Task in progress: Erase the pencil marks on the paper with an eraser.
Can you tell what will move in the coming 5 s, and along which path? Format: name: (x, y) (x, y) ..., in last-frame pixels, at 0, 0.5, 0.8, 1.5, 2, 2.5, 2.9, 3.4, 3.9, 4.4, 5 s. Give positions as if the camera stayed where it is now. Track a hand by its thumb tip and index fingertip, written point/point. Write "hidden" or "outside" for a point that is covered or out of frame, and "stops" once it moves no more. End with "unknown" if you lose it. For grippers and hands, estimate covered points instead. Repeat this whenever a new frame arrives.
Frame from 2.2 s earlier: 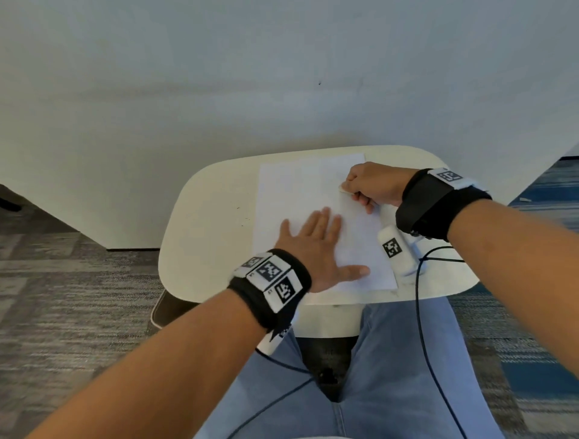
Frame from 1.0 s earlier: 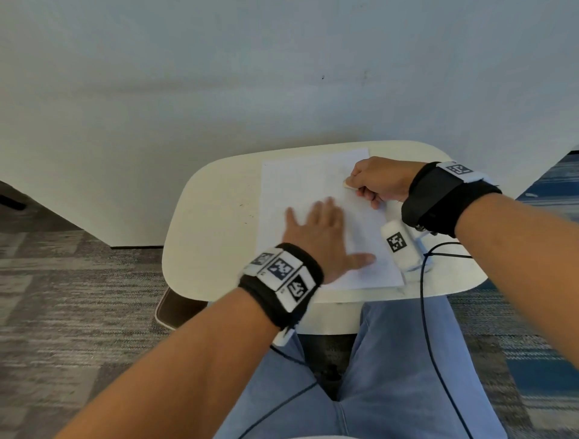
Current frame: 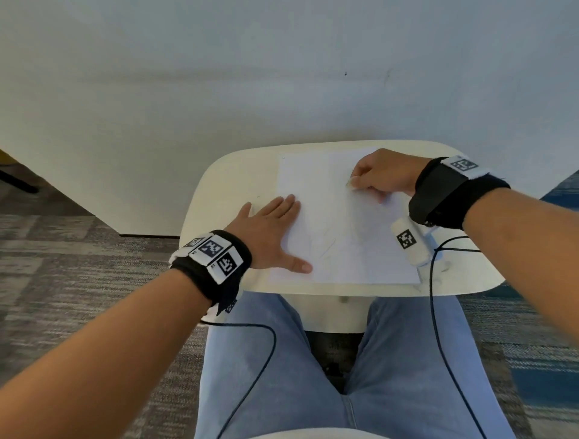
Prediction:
small white eraser: (350, 185) (310, 226) (311, 229) (319, 220) (323, 225) (328, 240) (332, 219) (321, 238) (331, 220) (335, 243) (348, 242)
left hand: (312, 268)/(297, 199) (315, 267)/(309, 200) (316, 267)/(311, 201) (315, 268)/(311, 201) (316, 267)/(313, 202) (316, 268)/(315, 203) (316, 267)/(315, 202) (316, 268)/(315, 203) (325, 257)/(321, 202) (337, 263)/(334, 211) (348, 264)/(339, 202)
right hand: (351, 183)/(356, 190) (308, 225)/(308, 225) (311, 229)/(312, 229) (316, 222)/(321, 221) (321, 228)/(330, 228) (325, 242)/(334, 242) (329, 222)/(338, 224) (320, 236)/(326, 237) (331, 219)/(333, 219) (334, 246)/(335, 246) (346, 242)/(349, 243)

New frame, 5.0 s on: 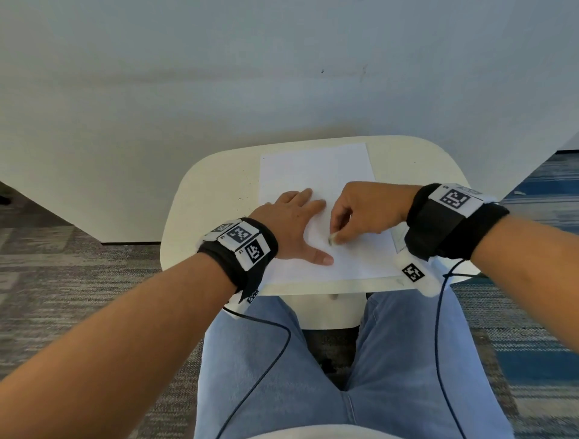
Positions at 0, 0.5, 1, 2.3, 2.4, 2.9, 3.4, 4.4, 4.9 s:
small white eraser: (332, 239) (321, 229) (336, 212) (347, 236) (352, 215) (350, 232) (358, 213) (355, 220) (350, 188)
left hand: (332, 261)/(322, 199) (334, 262)/(329, 200) (336, 260)/(332, 197) (347, 258)/(328, 205) (348, 258)/(330, 203) (350, 259)/(342, 192) (350, 259)/(342, 192) (350, 261)/(342, 194) (392, 290)/(360, 225)
right hand: (330, 239)/(333, 240) (324, 229)/(324, 231) (334, 213)/(339, 213) (346, 234)/(350, 234) (350, 217)/(356, 217) (351, 233)/(354, 233) (356, 215)/(362, 216) (354, 222)/(360, 224) (349, 188)/(358, 192)

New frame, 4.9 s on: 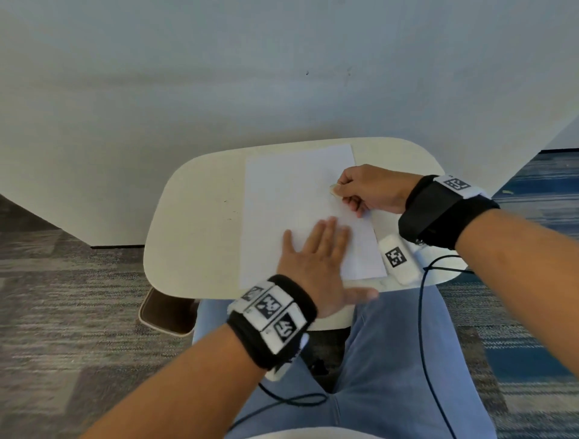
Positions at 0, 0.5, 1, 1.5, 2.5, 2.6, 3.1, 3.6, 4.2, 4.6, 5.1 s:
small white eraser: (333, 190) (332, 190) (334, 188) (333, 189) (332, 192) (331, 193) (330, 195) (295, 248) (297, 243) (309, 240) (312, 245)
left hand: (374, 292)/(343, 227) (306, 259)/(261, 212) (295, 244)/(247, 206) (355, 267)/(333, 213) (314, 280)/(316, 228) (324, 283)/(331, 232) (291, 238)/(251, 190) (294, 281)/(293, 213) (294, 282)/(297, 215) (295, 282)/(302, 217) (295, 283)/(307, 216)
right hand: (333, 190)/(341, 194) (332, 191)/(341, 196) (333, 188)/(341, 194) (332, 188)/(341, 195) (332, 192)/(339, 198) (331, 193)/(337, 199) (329, 197)/(332, 201) (295, 248)/(293, 248) (297, 243)/(301, 246) (307, 241)/(312, 244) (312, 245)/(319, 248)

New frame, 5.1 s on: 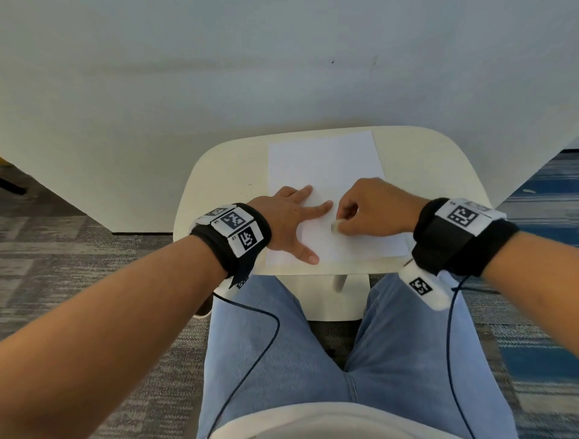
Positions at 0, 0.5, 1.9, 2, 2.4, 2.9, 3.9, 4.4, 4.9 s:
white sheet of paper: (327, 196) (327, 196) (327, 196) (327, 196) (327, 196) (327, 196) (327, 196) (327, 196) (339, 211)
small white eraser: (336, 226) (333, 235) (364, 216) (350, 235) (356, 221) (353, 235) (302, 233) (384, 179) (422, 188)
left hand: (319, 262)/(330, 200) (318, 264)/(333, 200) (339, 251)/(340, 193) (340, 252)/(339, 193) (340, 251)/(339, 193) (339, 252)/(337, 193) (296, 256)/(293, 189) (297, 259)/(291, 190) (312, 292)/(309, 208)
right hand: (336, 226)/(342, 230) (335, 234)/(341, 240) (366, 218)/(375, 222) (353, 240)/(363, 242) (359, 220)/(369, 226) (355, 233)/(364, 236) (302, 232)/(306, 232) (381, 176)/(389, 176) (418, 245)/(435, 280)

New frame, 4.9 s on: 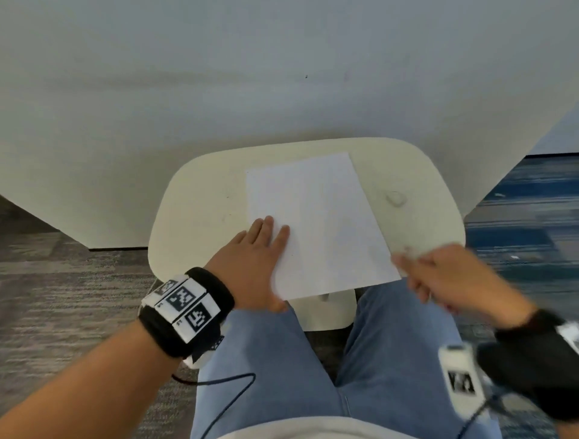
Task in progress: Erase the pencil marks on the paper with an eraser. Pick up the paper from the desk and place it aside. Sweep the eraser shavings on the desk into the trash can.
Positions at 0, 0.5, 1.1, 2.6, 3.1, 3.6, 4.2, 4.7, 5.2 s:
white sheet of paper: (317, 223) (317, 216) (315, 158) (316, 148) (412, 63) hidden hidden (357, 151) (357, 151)
left hand: (292, 305)/(286, 220) (321, 300)/(291, 229) (254, 105)/(251, 129) (226, 145)/(228, 144) (189, 152)/(191, 159) unknown
right hand: (393, 254)/(410, 287) (351, 248)/(343, 271) (350, 178)/(343, 195) (403, 167)/(405, 194) (445, 74)/(456, 83) unknown

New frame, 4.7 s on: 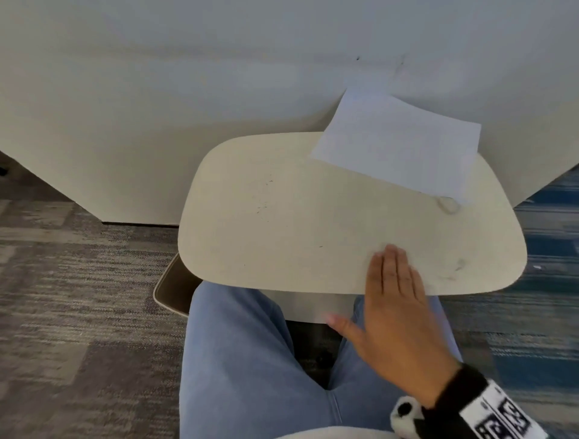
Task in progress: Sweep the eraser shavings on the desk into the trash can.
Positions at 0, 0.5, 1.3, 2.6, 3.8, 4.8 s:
dark eraser shavings: (264, 196) (264, 196) hidden hidden (235, 204) (235, 204)

